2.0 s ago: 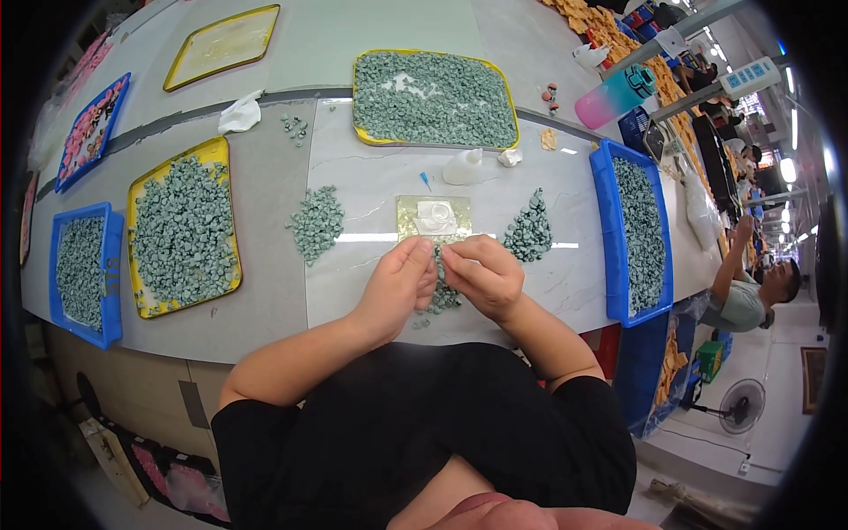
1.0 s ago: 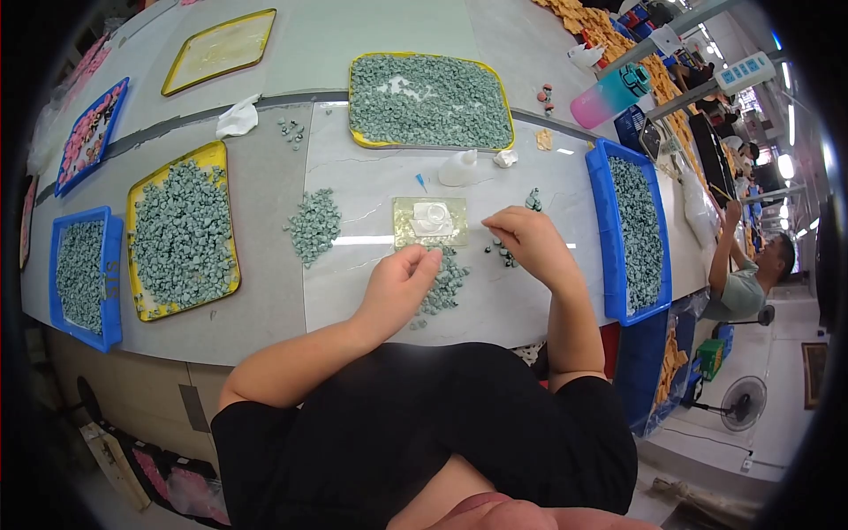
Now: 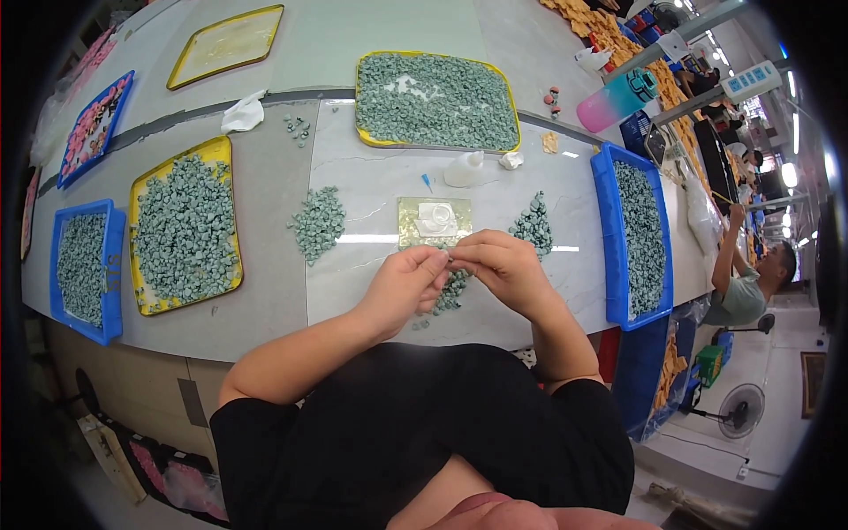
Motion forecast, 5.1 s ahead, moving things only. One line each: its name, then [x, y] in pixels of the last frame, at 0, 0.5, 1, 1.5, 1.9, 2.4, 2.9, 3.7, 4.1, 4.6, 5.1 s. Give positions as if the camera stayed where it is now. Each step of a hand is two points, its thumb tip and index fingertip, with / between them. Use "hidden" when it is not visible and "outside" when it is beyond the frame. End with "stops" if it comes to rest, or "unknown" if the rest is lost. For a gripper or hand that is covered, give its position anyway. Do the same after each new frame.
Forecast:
small green plastic cap: [449, 257] [454, 218] [453, 217] [456, 226] [447, 240] [434, 249] [435, 260] hidden hidden hidden hidden
small green plastic cap: hidden hidden hidden hidden hidden hidden hidden hidden [416, 269] [408, 295] [467, 224]
left hand: [442, 256]/[450, 271] [434, 254]/[446, 251] [435, 253]/[441, 245] [426, 245]/[431, 249] [421, 238]/[418, 269] [422, 241]/[417, 276] [424, 254]/[423, 281] [403, 262]/[410, 248] [407, 274]/[423, 289] [405, 288]/[413, 299] [432, 262]/[443, 256]
right hand: [459, 267]/[458, 256] [466, 235]/[463, 219] [464, 234]/[459, 218] [463, 231]/[461, 230] [452, 249]/[456, 242] [441, 270]/[443, 257] [441, 276]/[442, 267] [488, 249]/[482, 237] [438, 277]/[425, 261] [428, 312]/[417, 297] [479, 250]/[475, 230]

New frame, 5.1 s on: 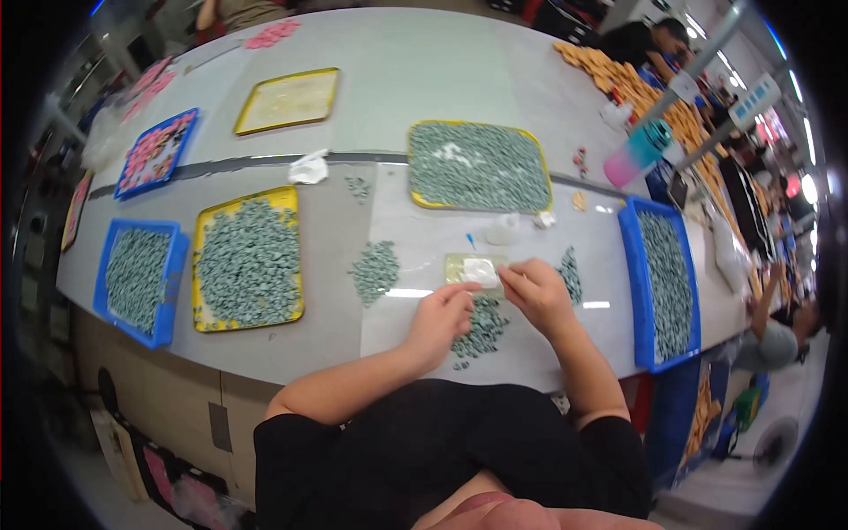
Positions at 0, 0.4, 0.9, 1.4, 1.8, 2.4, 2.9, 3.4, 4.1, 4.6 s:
small green plastic cap: [498, 269] [515, 265] [562, 279] [524, 270] [517, 267] [509, 274] [493, 279] [488, 284] [487, 291] hidden
left hand: [472, 297]/[481, 293] [492, 292]/[488, 285] [534, 306]/[533, 301] [506, 292]/[505, 287] [500, 290]/[496, 284] [489, 283]/[491, 287] [479, 277]/[478, 294] [479, 280]/[476, 301] [480, 288]/[478, 304] [481, 288]/[481, 303]
right hand: [507, 289]/[504, 273] [529, 285]/[524, 268] [566, 296]/[567, 284] [532, 286]/[531, 273] [527, 285]/[522, 269] [516, 279]/[512, 277] [499, 288]/[497, 279] [494, 300]/[496, 287] stops

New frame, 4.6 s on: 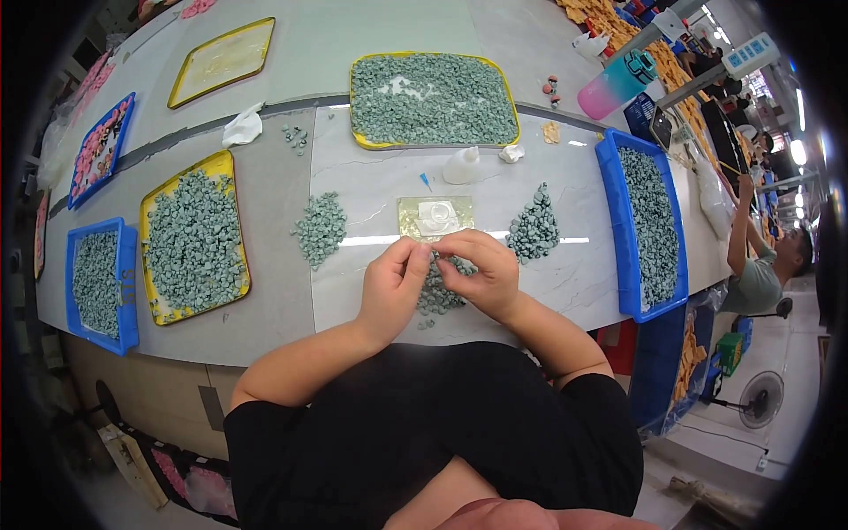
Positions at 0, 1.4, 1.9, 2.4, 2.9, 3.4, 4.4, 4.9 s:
small green plastic cap: hidden [517, 235] [453, 262] [457, 254] [462, 220] [451, 217] [491, 238] [550, 269]
left hand: [423, 248]/[427, 267] [440, 257]/[453, 250] [445, 259]/[457, 268] [436, 257]/[449, 251] [421, 242]/[424, 225] [413, 237]/[417, 245] [467, 254]/[469, 257] [527, 284]/[527, 291]
right hand: [441, 264]/[439, 244] [523, 242]/[519, 231] [469, 269]/[466, 256] [475, 272]/[468, 258] [481, 241]/[471, 222] [471, 239]/[459, 219] [501, 244]/[496, 243] [558, 280]/[550, 273]

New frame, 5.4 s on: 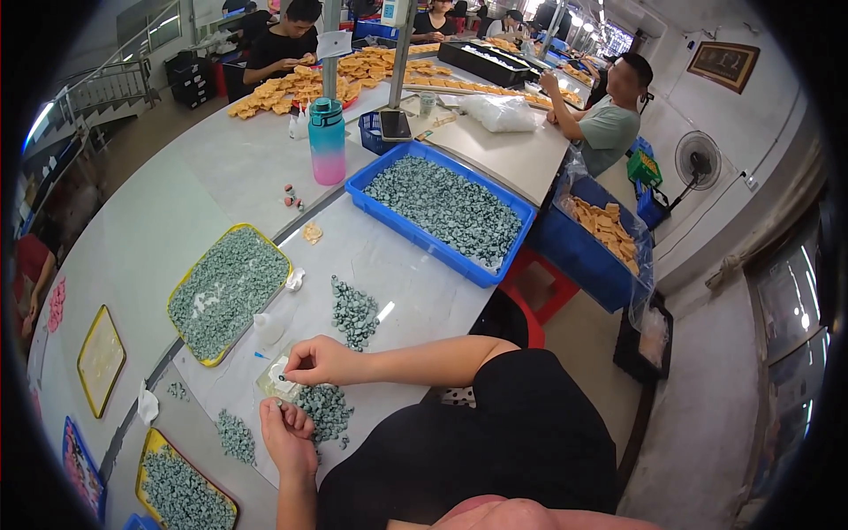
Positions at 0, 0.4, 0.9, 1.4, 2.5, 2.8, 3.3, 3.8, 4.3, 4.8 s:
small green plastic cap: [282, 378] [282, 378] [285, 380] [275, 384] [248, 411] [246, 409] [245, 413] [244, 417] [242, 421] hidden
left hand: [271, 401]/[280, 407] [274, 400]/[283, 405] [281, 401]/[290, 408] [273, 407]/[280, 412] [244, 420]/[251, 428] [239, 418]/[250, 425] [240, 417]/[248, 424] [241, 423]/[248, 428] [242, 427]/[243, 432] [262, 422]/[264, 429]
right hand: [291, 379]/[291, 378] [291, 380]/[290, 379] [293, 382]/[293, 380] [283, 386]/[283, 383] [262, 412]/[249, 411] [259, 410]/[247, 409] [260, 415]/[248, 412] [258, 420]/[246, 420] [254, 422]/[244, 421] [283, 343]/[275, 343]

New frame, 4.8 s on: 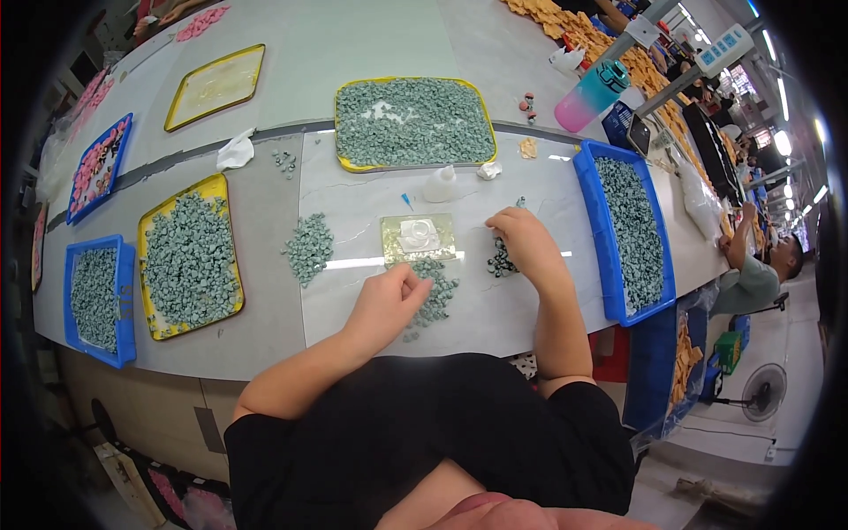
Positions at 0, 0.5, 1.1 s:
left hand: [422, 284]/[413, 292] [393, 272]/[403, 265] [400, 270]/[409, 275]
right hand: [501, 232]/[491, 224] [461, 243]/[460, 236] [420, 281]/[415, 269]

